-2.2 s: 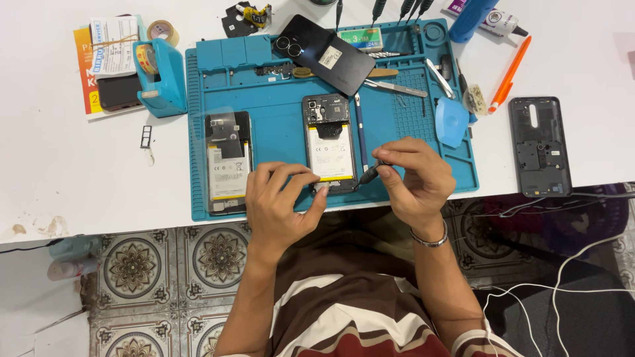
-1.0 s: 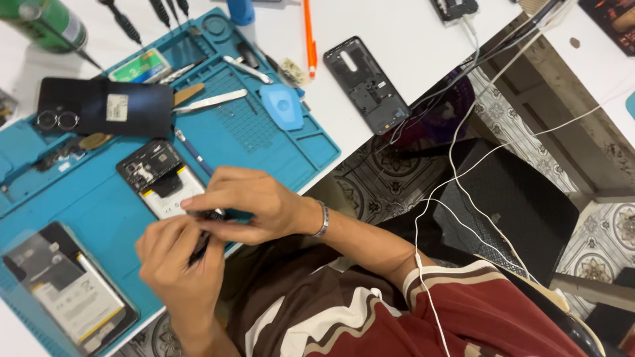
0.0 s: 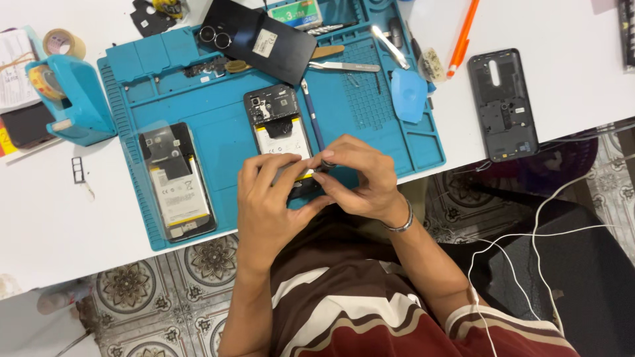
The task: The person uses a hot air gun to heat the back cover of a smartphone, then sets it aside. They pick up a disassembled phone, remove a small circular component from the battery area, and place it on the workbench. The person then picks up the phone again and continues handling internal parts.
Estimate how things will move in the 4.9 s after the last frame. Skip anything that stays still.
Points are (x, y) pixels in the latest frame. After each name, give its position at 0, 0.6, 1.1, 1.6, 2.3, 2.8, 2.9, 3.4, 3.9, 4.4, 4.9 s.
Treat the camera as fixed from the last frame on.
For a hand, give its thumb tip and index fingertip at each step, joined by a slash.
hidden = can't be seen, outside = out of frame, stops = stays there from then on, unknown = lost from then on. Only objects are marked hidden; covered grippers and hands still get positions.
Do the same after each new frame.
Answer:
black precision screwdriver with silver cap: (320, 168) (317, 170) (320, 172) (321, 171) (312, 181) (321, 160) (322, 163) (330, 163) (331, 149) stops
glossy black phone back cover with two camera rings and white sticker: (258, 41) (258, 41) (258, 41) (258, 41) (258, 41) (258, 41) (258, 41) (258, 41) (258, 41) (258, 41) (229, 24)
left hand: (329, 198)/(308, 162) (326, 199)/(306, 166) (324, 233)/(312, 158) (310, 219)/(281, 200) (324, 218)/(291, 181) (282, 177)/(277, 180) (278, 177)/(281, 181) (302, 190)/(294, 188) (246, 187)/(239, 183) (303, 98)/(230, 50) (232, 57)/(233, 29)
right hand: (315, 175)/(326, 151) (315, 175)/(324, 153) (317, 183)/(325, 161) (331, 169)/(328, 159) (312, 189)/(322, 181) (315, 166)/(323, 143) (325, 152)/(334, 136) (345, 149)/(368, 136) (344, 131)/(363, 121) (340, 127)/(355, 114) (339, 123)/(353, 112)

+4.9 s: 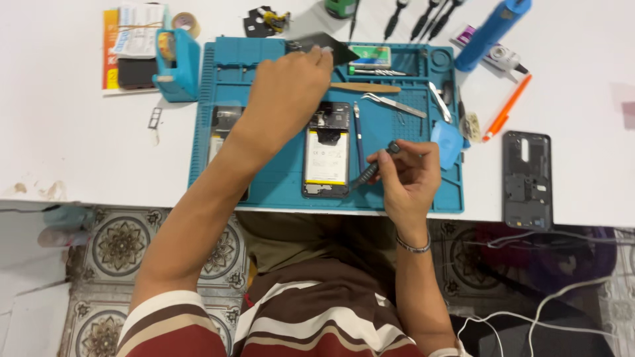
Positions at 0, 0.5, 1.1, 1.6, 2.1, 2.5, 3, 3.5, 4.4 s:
black precision screwdriver with silver cap: (370, 171) (370, 169) (355, 180) (348, 180) (333, 187) (333, 183) (329, 185) (342, 178) (337, 182)
glossy black phone back cover with two camera rings and white sticker: (321, 49) (228, 139) stops
left hand: (314, 73)/(323, 53) (197, 170)/(207, 151) (315, 196)/(312, 185) (342, 195)/(344, 189) (235, 151)/(281, 158) (339, 193)/(337, 173) (347, 194)/(323, 183) (342, 196)/(325, 185) (297, 163)/(319, 140)
right hand: (383, 152)/(397, 146) (384, 155)/(400, 150) (359, 173)/(374, 163) (344, 178)/(359, 165) (322, 199)/(337, 190) (329, 190)/(339, 177) (328, 188)/(334, 179) (334, 188)/(346, 178) (327, 189)/(354, 173)

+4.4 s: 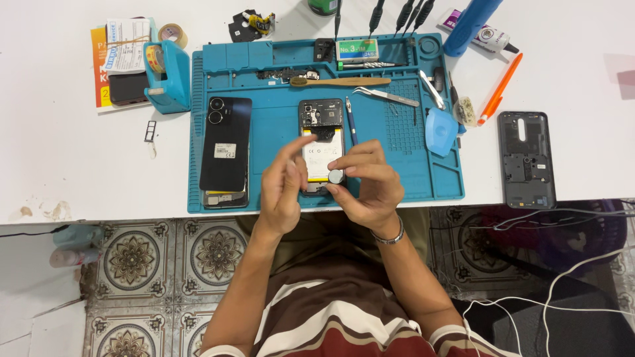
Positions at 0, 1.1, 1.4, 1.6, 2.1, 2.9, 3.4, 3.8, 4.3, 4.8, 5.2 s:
black precision screwdriver with silver cap: (334, 178) (335, 180) (332, 184) (339, 181) (349, 172) (356, 165) (352, 167) (353, 164) (338, 170) stops
left hand: (293, 163)/(313, 137) (303, 176)/(314, 192) (299, 172)/(317, 186) (299, 170)/(319, 184) (309, 173)/(313, 176) (297, 186)/(295, 179) (285, 183)/(281, 175) (285, 182)/(280, 173) (333, 186)/(328, 171) (333, 177)/(333, 167) (335, 180)/(332, 165)
right hand: (325, 185)/(350, 167) (327, 186)/(344, 177) (326, 187)/(331, 167) (338, 179)/(347, 164) (364, 159)/(373, 149) (377, 152)/(384, 144) (364, 156)/(373, 145) (364, 154)/(373, 143) (337, 170)/(342, 155) stops

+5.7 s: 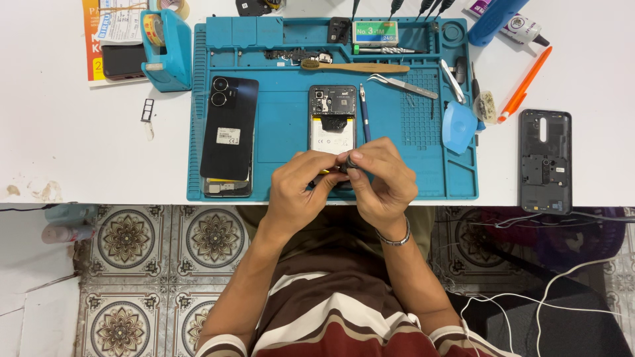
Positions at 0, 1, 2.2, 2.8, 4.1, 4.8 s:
black precision screwdriver with silver cap: (346, 166) (343, 171) (346, 177) (350, 171) (360, 166) (334, 171)
left hand: (343, 174)/(340, 161) (350, 181)/(339, 165) (308, 174)/(305, 187) (307, 182)/(326, 152) (334, 188)/(324, 175) (296, 169)/(294, 160)
right hand: (345, 164)/(351, 153) (341, 175)/(346, 163) (341, 182)/(367, 170) (340, 174)/(373, 152) (379, 158)/(396, 140) (336, 165)/(347, 151)

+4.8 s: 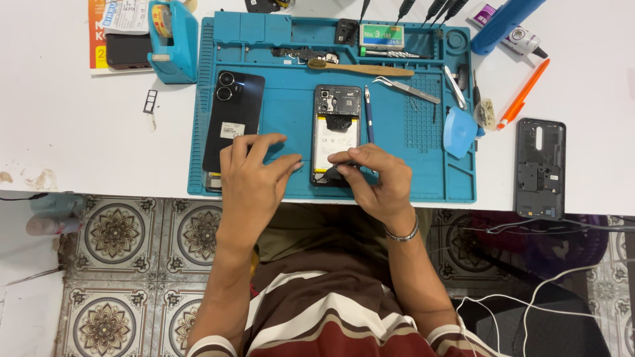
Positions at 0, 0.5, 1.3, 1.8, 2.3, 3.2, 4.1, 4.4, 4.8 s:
black precision screwdriver with silver cap: (338, 170) (337, 168) (321, 169) (321, 178) (322, 176) (340, 157) (335, 161) (333, 163) (326, 152)
left hand: (299, 167)/(297, 158) (298, 166)/(297, 155) (323, 177)/(319, 165) (274, 166)/(291, 181) (274, 164)/(290, 186) (312, 171)/(306, 163) (297, 160)/(296, 154) (302, 160)/(303, 151) (295, 167)/(317, 154)
right hand: (340, 165)/(352, 150) (337, 162)/(349, 149) (322, 172)/(317, 151) (305, 191)/(320, 169) (306, 189)/(323, 167) (359, 150)/(372, 135) (335, 157)/(351, 145) (329, 161)/(344, 150) (321, 151)/(324, 136)

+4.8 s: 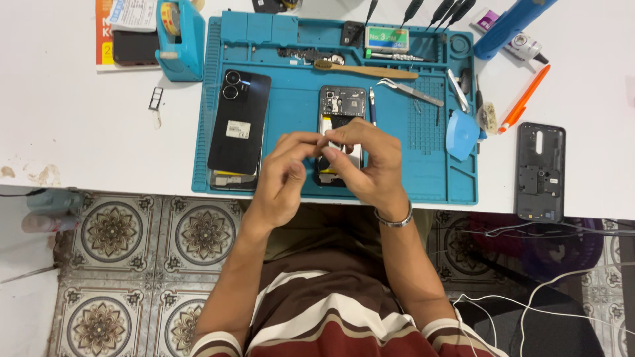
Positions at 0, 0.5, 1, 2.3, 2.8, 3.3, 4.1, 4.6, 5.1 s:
black precision screwdriver with silver cap: (330, 152) (329, 155) (325, 154) (324, 172) (329, 165) (325, 163) (357, 142) (412, 137) (402, 121)
left hand: (301, 165)/(321, 153) (334, 170)/(326, 154) (332, 175)/(328, 160) (284, 164)/(315, 157) (288, 143)/(311, 159) (295, 151)/(309, 156) (331, 161)/(328, 149) (303, 147)/(298, 140) (352, 178)/(330, 137)
right hand: (326, 150)/(329, 135) (319, 160)/(326, 143) (317, 165)/(326, 148) (312, 181)/(321, 164) (313, 173)/(339, 161) (307, 172)/(328, 155) (369, 129)/(389, 123) (430, 119)/(447, 119) (413, 116)/(434, 116)

